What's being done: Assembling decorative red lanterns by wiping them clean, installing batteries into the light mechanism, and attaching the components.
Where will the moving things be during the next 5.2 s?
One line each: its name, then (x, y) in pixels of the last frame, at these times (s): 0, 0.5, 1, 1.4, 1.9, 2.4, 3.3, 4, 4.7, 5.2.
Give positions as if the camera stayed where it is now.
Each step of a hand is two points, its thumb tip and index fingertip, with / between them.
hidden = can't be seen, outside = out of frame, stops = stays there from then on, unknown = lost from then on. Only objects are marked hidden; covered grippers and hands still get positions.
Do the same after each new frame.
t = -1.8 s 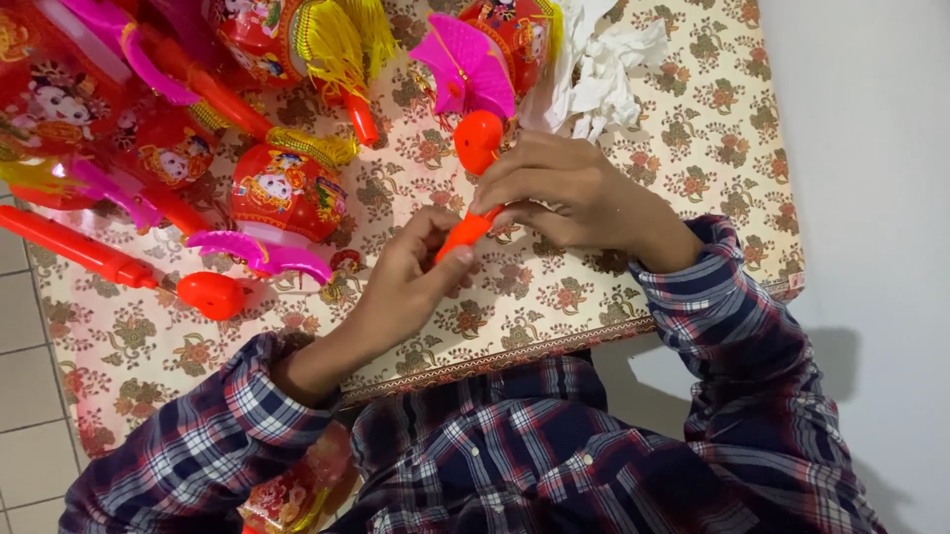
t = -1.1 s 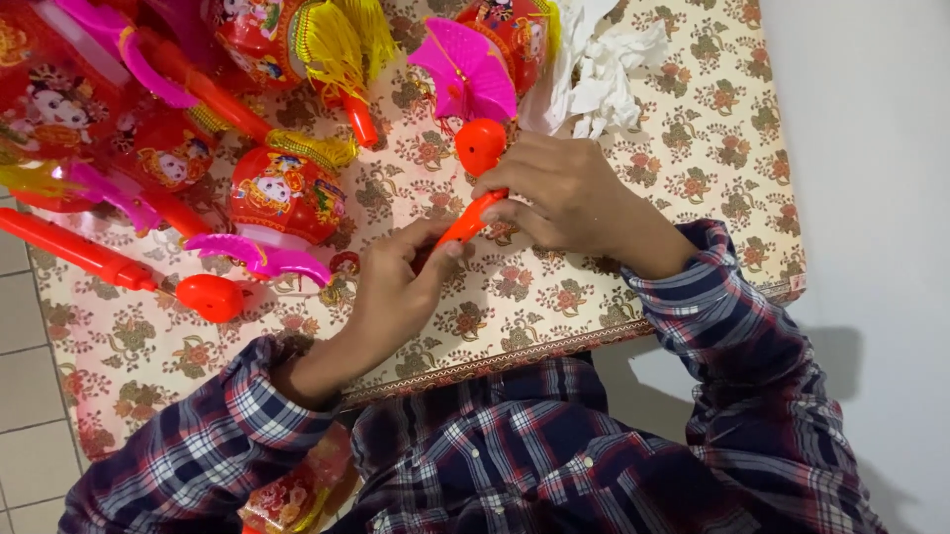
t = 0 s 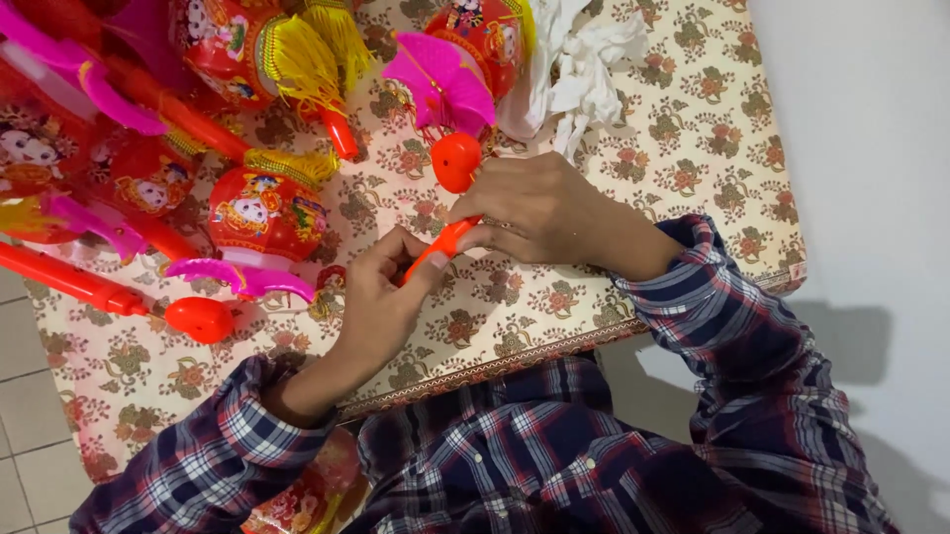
blue and white battery: hidden hidden hidden hidden hidden hidden hidden (448, 228) (538, 177) (585, 217)
left hand: (446, 256)/(439, 270) (473, 281)/(430, 235) (424, 253)/(446, 240) (457, 274)/(438, 244) (409, 249)/(436, 231) (424, 241)/(443, 237) (471, 277)/(431, 236) (417, 244)/(434, 231) (441, 253)/(440, 235) (449, 258)/(446, 242)
right hand: (454, 248)/(445, 222) (464, 233)/(452, 208) (464, 242)/(450, 229) (473, 249)/(461, 244) (469, 241)/(457, 238) (469, 242)/(459, 244) (466, 239)/(455, 239) (464, 222)/(456, 212) (557, 162)/(541, 146) (588, 211)/(572, 203)

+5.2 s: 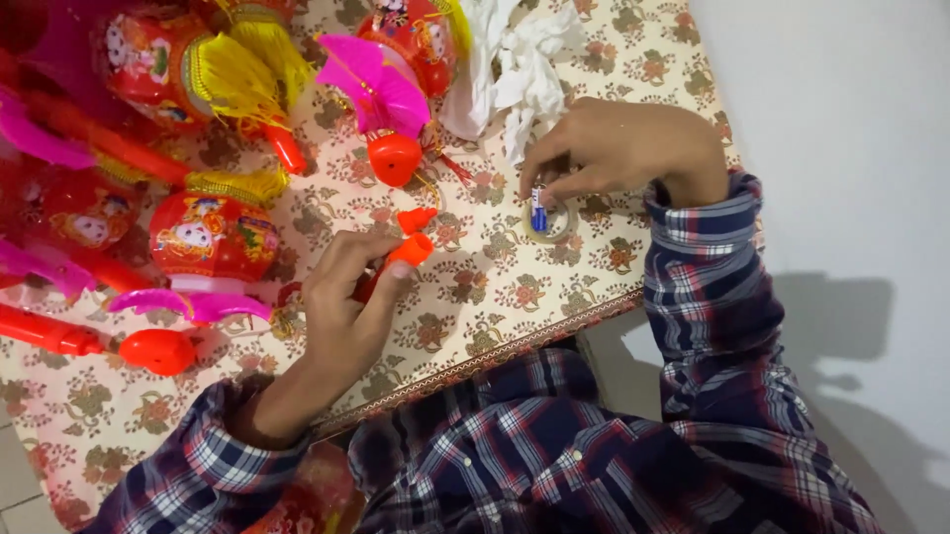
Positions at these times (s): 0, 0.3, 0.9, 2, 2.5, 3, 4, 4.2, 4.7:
red tube lantern handle: (396, 263) (399, 269) (358, 231) (363, 220) (403, 248) stops
red handle cap: (416, 220) (416, 220) (416, 220) (416, 220) (437, 183) (434, 226) (442, 212) stops
left hand: (404, 263)/(402, 247) (418, 274)/(402, 234) (422, 204)/(419, 228) (366, 229)/(371, 194) (424, 254)/(418, 226) (411, 236)/(429, 221) (421, 242)/(405, 220) (426, 245)/(399, 206) (432, 251)/(404, 214)
right hand: (542, 203)/(527, 196) (523, 194)/(500, 164) (450, 244)/(420, 230) (464, 169)/(471, 159) (434, 209)/(421, 180) (439, 238)/(420, 219) (441, 237)/(439, 205) (442, 235)/(436, 207) (441, 236)/(433, 210)

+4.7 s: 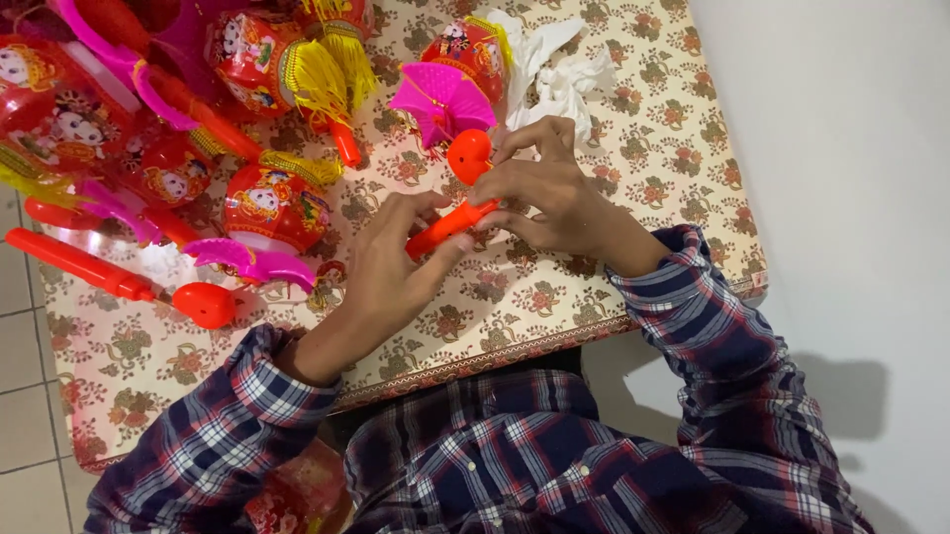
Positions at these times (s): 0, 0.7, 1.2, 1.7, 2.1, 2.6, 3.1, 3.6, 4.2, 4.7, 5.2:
red lantern with pink roof: (456, 83) (456, 83) (456, 83) (456, 83) (468, 111) (460, 133) (471, 117) (439, 141) (448, 147) (451, 156) (456, 158)
red tube lantern handle: (438, 233) (442, 228) (443, 227) (436, 229) (402, 220) (398, 219) (385, 210) (362, 159) (383, 164) (380, 172) (389, 178)
red handle cap: (479, 211) (479, 211) (478, 212) (480, 210) (430, 187) (408, 190) (355, 178) (326, 130) (347, 128) (344, 136) (353, 140)
white wiping cloth: (549, 77) (549, 77) (549, 77) (549, 77) (549, 77) (549, 77) (549, 77) (528, 93) (512, 131) (513, 135) (509, 178)
left hand: (467, 240)/(445, 207) (442, 222)/(453, 219) (444, 223)/(453, 211) (450, 235)/(442, 217) (413, 221)/(408, 176) (403, 216)/(408, 176) (446, 221)/(374, 153) (428, 177)/(328, 137) (478, 197)/(392, 117) (470, 205)/(381, 148) (493, 213)/(403, 151)
right hand: (477, 228)/(472, 205) (476, 233)/(470, 206) (472, 230)/(469, 209) (465, 221)/(479, 200) (527, 89)/(497, 57) (487, 183)/(470, 74) (484, 169)/(503, 136) (524, 158)/(505, 94) (494, 129)/(521, 64) (535, 138)/(508, 123) (498, 152)/(479, 134)

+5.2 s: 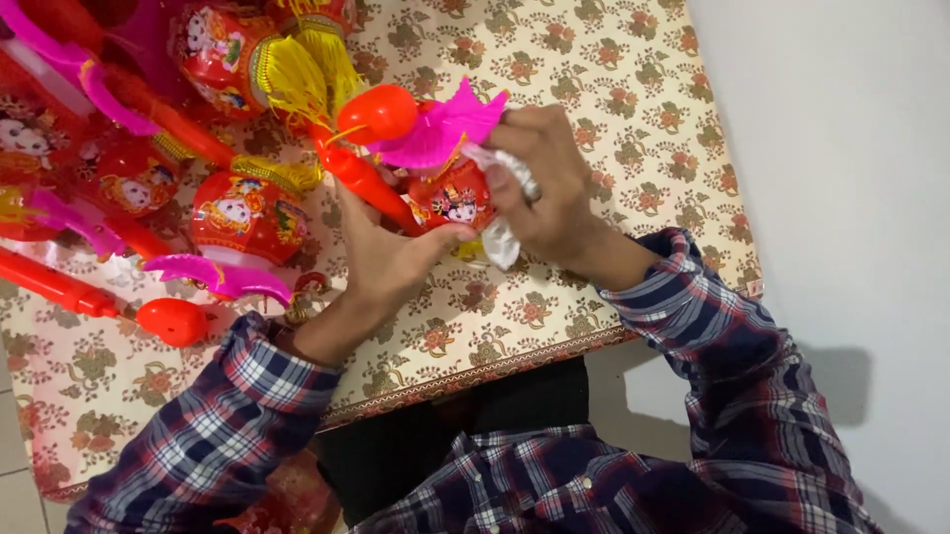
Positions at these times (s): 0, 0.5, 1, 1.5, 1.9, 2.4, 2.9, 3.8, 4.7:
red lantern with pink roof: (448, 171) (443, 169) (451, 153) (446, 147) (422, 131) (430, 133) (465, 163) (442, 163) (441, 163)
red tube lantern handle: (376, 193) (364, 191) (361, 171) (371, 183) (359, 182) (359, 186) (375, 189) stops
red handle cap: (335, 156) (319, 159) (320, 144) (309, 142) (292, 140) (304, 149) (333, 154) (329, 137) (325, 137)
white wiping cloth: (506, 200) (513, 166) (517, 172) (599, 108) (482, 181) (484, 181) (530, 206) (508, 153) (522, 159)
left hand: (488, 231)/(391, 163) (469, 235)/(386, 162) (449, 221)/(389, 131) (418, 193)/(353, 135) (387, 181)/(358, 151) (415, 190)/(368, 151) (440, 215)/(409, 167) (404, 184)/(370, 199) (387, 197)/(375, 156)
right hand: (493, 165)/(473, 145) (509, 184)/(506, 150) (534, 156)/(517, 107) (580, 106)/(615, 78) (471, 209)/(464, 196) (493, 187)/(493, 169) (513, 186)/(517, 172) (486, 194)/(493, 111) (481, 207)/(474, 172)

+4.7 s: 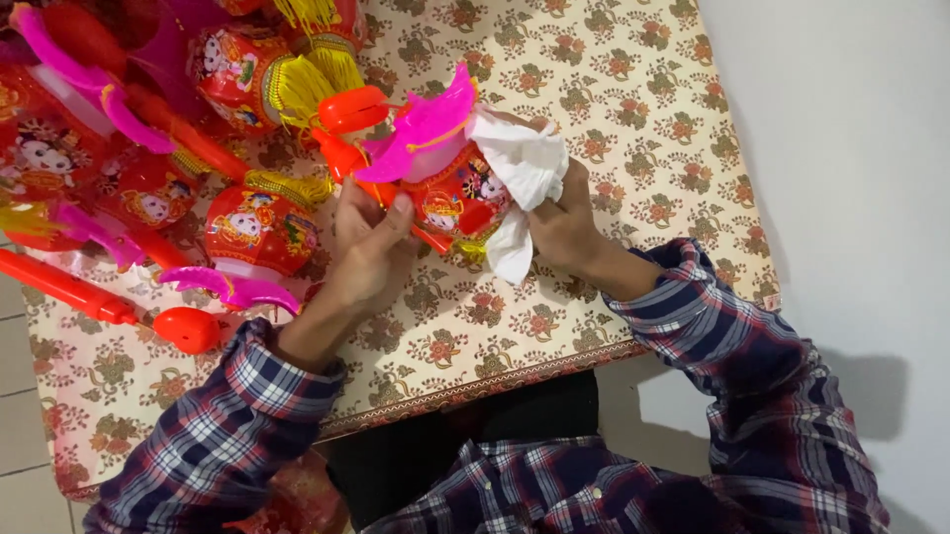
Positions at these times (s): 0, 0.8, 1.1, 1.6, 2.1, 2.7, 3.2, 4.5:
red lantern with pink roof: (448, 175) (487, 195) (484, 194) (475, 186) (470, 178) (488, 205) (496, 213) (487, 177)
red tube lantern handle: (383, 193) (387, 202) (366, 216) (402, 244) (401, 234) (443, 253) (448, 255) (399, 214)
red handle cap: (335, 150) (346, 167) (350, 203) (399, 237) (397, 228) (440, 247) (445, 251) (369, 201)
white wiping cloth: (521, 175) (550, 166) (559, 137) (549, 178) (551, 169) (554, 174) (558, 183) (675, 101)
left hand: (395, 209)/(384, 167) (456, 253)/(429, 185) (435, 233)/(412, 188) (469, 231)/(435, 202) (453, 219)/(430, 188) (479, 248)/(464, 221) (468, 241)/(469, 234) (455, 207)/(432, 203)
right hand: (486, 220)/(480, 185) (539, 156)/(507, 149) (589, 122)/(572, 110) (512, 206)/(520, 156) (541, 157)/(549, 179) (526, 200)/(508, 140) (530, 172)/(552, 192) (692, 82)/(662, 44)

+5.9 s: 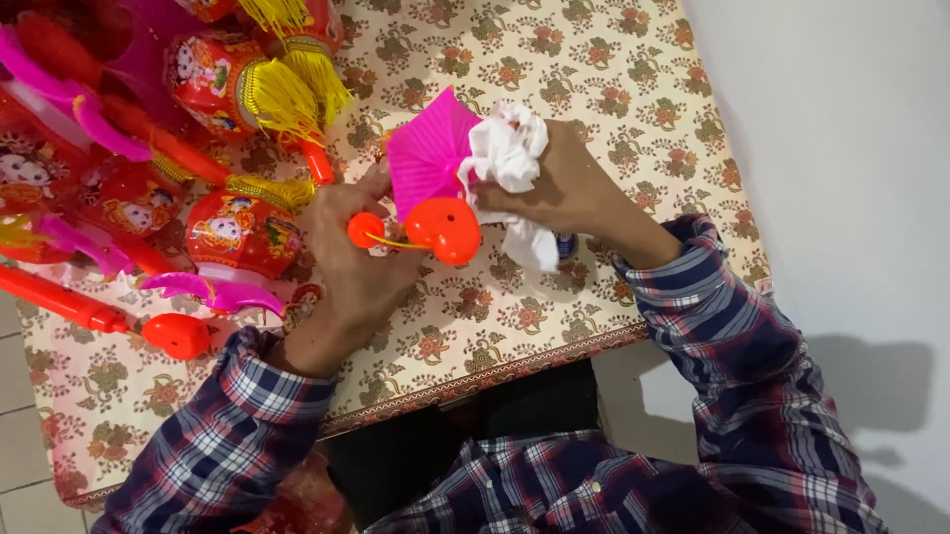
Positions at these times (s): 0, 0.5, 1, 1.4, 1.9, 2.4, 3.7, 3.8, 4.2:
red lantern with pink roof: (438, 163) (437, 160) (405, 140) (424, 157) (436, 155) (400, 167) (649, 12) (655, 14) outside
red tube lantern handle: (370, 234) (364, 224) (340, 204) (368, 212) (354, 198) (307, 193) (615, 49) (617, 51) (654, 46)
red handle cap: (364, 228) (357, 218) (292, 183) (330, 188) (332, 179) (245, 167) outside outside (615, 1)
white wiping cloth: (509, 163) (503, 179) (563, 108) (455, 153) (441, 162) (486, 136) (476, 125) stops
left hand: (421, 213)/(377, 215) (428, 212)/(376, 211) (406, 189)/(341, 174) (435, 214)/(352, 166) (447, 219)/(361, 176) (358, 188)/(258, 137) outside/(602, 4) outside/(604, 18) (646, 22)/(635, 37)
right hand: (470, 205)/(466, 168) (462, 220)/(459, 174) (580, 70)/(605, 35) (500, 172)/(483, 151) (474, 229)/(436, 239) (492, 135)/(491, 117) unknown

